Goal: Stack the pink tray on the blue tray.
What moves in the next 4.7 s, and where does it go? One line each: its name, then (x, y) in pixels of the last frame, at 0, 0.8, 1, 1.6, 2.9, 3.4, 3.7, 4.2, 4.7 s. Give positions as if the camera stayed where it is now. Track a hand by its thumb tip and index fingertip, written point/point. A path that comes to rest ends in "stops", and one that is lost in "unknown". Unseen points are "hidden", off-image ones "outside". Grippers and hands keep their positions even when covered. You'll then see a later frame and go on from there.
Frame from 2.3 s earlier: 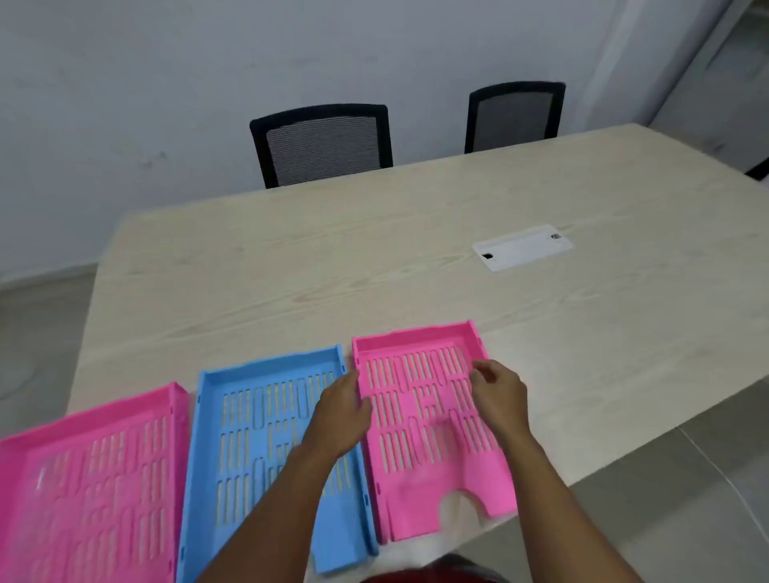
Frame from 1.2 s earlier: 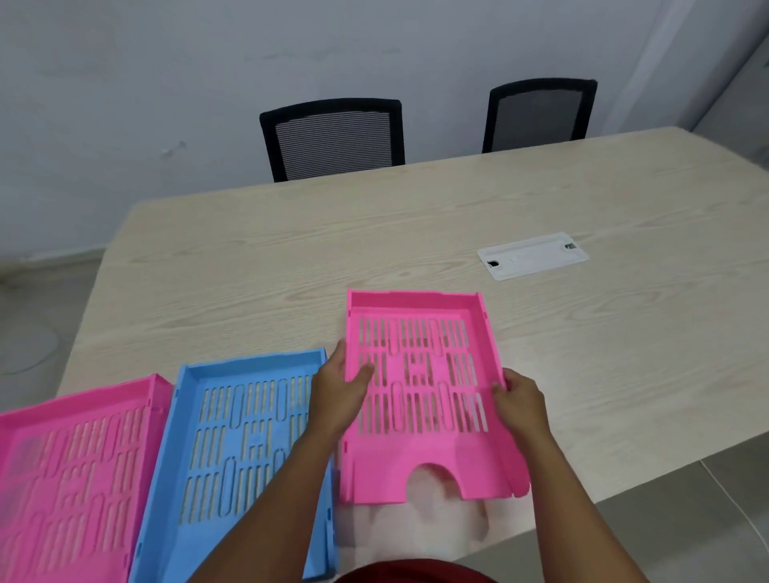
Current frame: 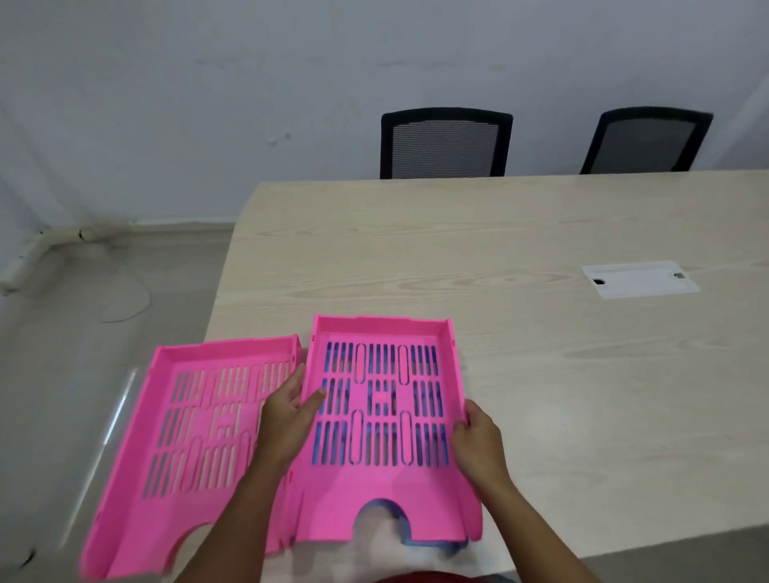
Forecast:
pink plastic letter tray: (382, 421) (377, 411) (386, 413) (380, 412) (391, 410) (409, 391) (420, 380) stops
blue plastic letter tray: (384, 442) (384, 442) (384, 442) (384, 442) (390, 427) (407, 409) (417, 398) stops
left hand: (323, 394)/(303, 363) (325, 376)/(308, 345) (330, 386)/(315, 355) (323, 379)/(311, 348) (334, 393)/(318, 353) (356, 387)/(328, 349) (365, 378)/(342, 338) (343, 376)/(327, 343) (176, 420)/(160, 390)
right hand: (464, 426)/(446, 412) (460, 435)/(445, 423) (473, 432)/(453, 421) (464, 436)/(446, 424) (469, 411)/(455, 399) (481, 372)/(466, 370) (492, 368)/(476, 368) (479, 349)/(479, 329) (288, 392)/(291, 362)

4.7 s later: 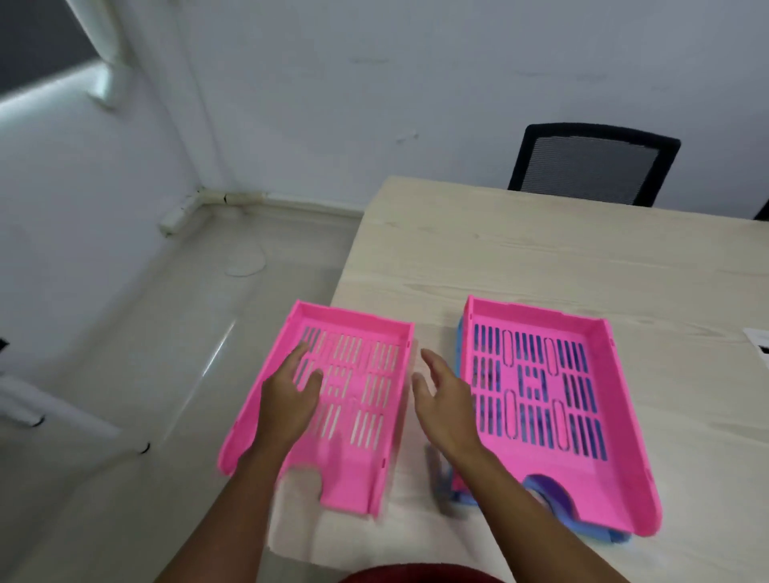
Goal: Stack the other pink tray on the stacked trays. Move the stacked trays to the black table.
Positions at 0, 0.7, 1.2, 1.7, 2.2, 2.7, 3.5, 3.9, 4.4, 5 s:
pink plastic letter tray: (538, 404) (538, 404) (538, 404) hidden hidden hidden (536, 409) (490, 425) (341, 460) (38, 581)
blue plastic letter tray: (529, 418) (529, 418) (529, 418) (529, 418) (529, 418) (529, 418) (530, 420) (487, 434) (345, 470) outside
pink plastic letter tray: (329, 399) (337, 402) (391, 356) (546, 382) (555, 389) (554, 390) (544, 393) (493, 408) (335, 452) outside
left hand: (318, 373)/(307, 343) (272, 390)/(277, 391) (317, 357)/(304, 329) (482, 369)/(462, 337) (500, 383)/(476, 349) (503, 377)/(495, 362) (493, 386)/(486, 379) (445, 428)/(433, 410) (263, 521)/(251, 493) outside
right hand: (417, 376)/(421, 348) (397, 402)/(396, 376) (470, 367)/(475, 335) (644, 398)/(642, 366) (655, 403)/(652, 375) (653, 407)/(652, 379) (649, 388)/(612, 391) (581, 383)/(557, 394) (403, 399)/(385, 420) (53, 479)/(52, 513)

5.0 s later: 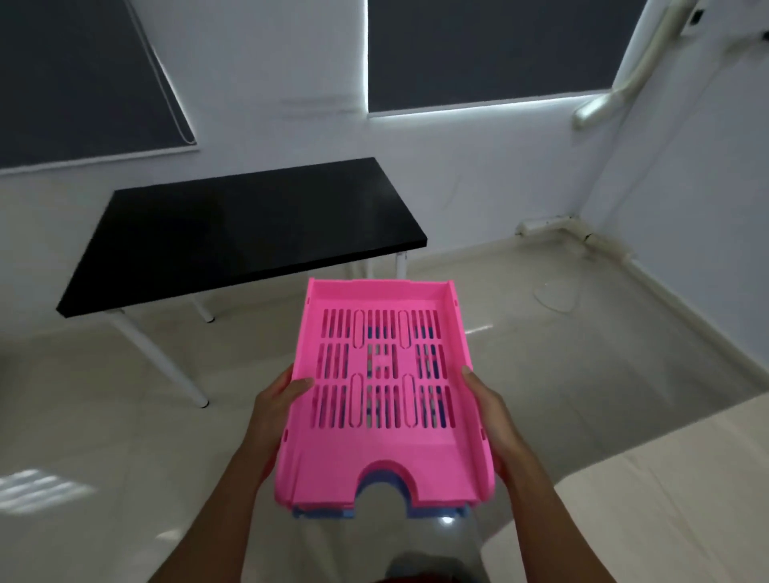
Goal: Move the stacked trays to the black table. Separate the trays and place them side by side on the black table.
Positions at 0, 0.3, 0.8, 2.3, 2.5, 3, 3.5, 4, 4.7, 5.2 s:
pink plastic letter tray: (383, 397) (345, 331) (320, 250) (271, 203) stops
blue plastic letter tray: (382, 408) (346, 343) (322, 259) (273, 210) stops
pink plastic letter tray: (383, 382) (343, 317) (317, 233) (266, 183) (268, 177) (333, 159) (357, 177) (360, 193) stops
left hand: (311, 385)/(314, 367) (282, 318)/(284, 308) (266, 223)/(268, 222) (222, 167)/(229, 167) (225, 159)/(232, 160) (296, 151)/(296, 142) (329, 158)/(325, 152) (336, 175)/(323, 179) (335, 181)/(321, 182) (315, 159)/(306, 156)
right hand: (461, 368)/(436, 381) (407, 290)/(388, 307) (364, 205)/(352, 221) (295, 161)/(289, 158) (300, 155)/(292, 150) (364, 137)/(356, 128) (391, 161)/(380, 149) (391, 175)/(379, 160) (388, 175)/(379, 172) (357, 159)/(362, 156)

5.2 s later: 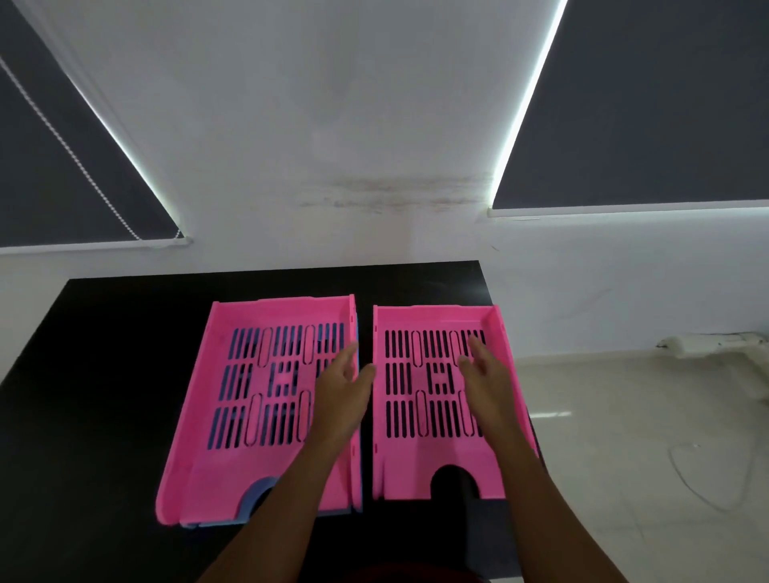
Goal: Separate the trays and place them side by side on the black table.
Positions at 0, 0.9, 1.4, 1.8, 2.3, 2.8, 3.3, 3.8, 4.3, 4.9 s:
pink plastic letter tray: (276, 400) (283, 401) (243, 390) (124, 398) (77, 419) (101, 425) (101, 427) (101, 427) (121, 423) (123, 422)
pink plastic letter tray: (442, 397) (442, 397) (442, 397) (442, 397) (442, 397) (442, 397) (442, 397) (442, 397) (433, 398) (426, 396)
left hand: (371, 366)/(356, 338) (200, 392)/(190, 363) (160, 386)/(167, 357) (23, 400)/(38, 381) outside (14, 423)/(27, 416) (44, 413)/(34, 386) (195, 433)/(171, 390) (204, 438)/(188, 399) (209, 434)/(191, 396)
right hand: (460, 356)/(470, 334) (348, 384)/(352, 366) (301, 376)/(304, 356) (179, 383)/(167, 361) (134, 416)/(134, 390) (156, 423)/(167, 395) (160, 409)/(177, 377) (327, 402)/(364, 378) (344, 437)/(356, 433) (351, 431)/(352, 445)

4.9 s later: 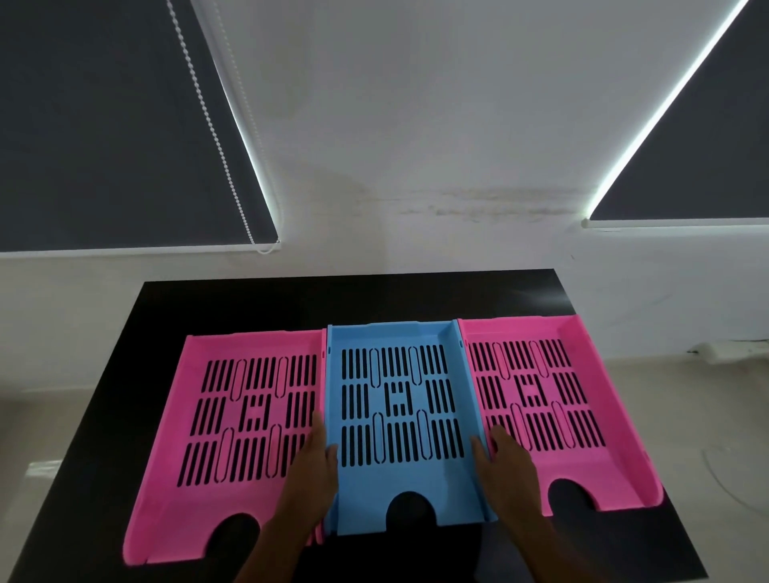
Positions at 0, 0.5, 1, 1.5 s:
pink plastic letter tray: (249, 433) (255, 404) (257, 362) (258, 361)
blue plastic letter tray: (400, 417) (398, 392) (391, 354) (391, 351)
pink plastic letter tray: (541, 406) (533, 382) (516, 344) (515, 341)
left hand: (337, 445)/(311, 406) (336, 417)/(313, 381) (333, 377)/(313, 346) (341, 382)/(317, 348)
right hand: (473, 441)/(480, 455) (468, 416)/(470, 421) (457, 375)/(459, 379) (459, 376)/(463, 376)

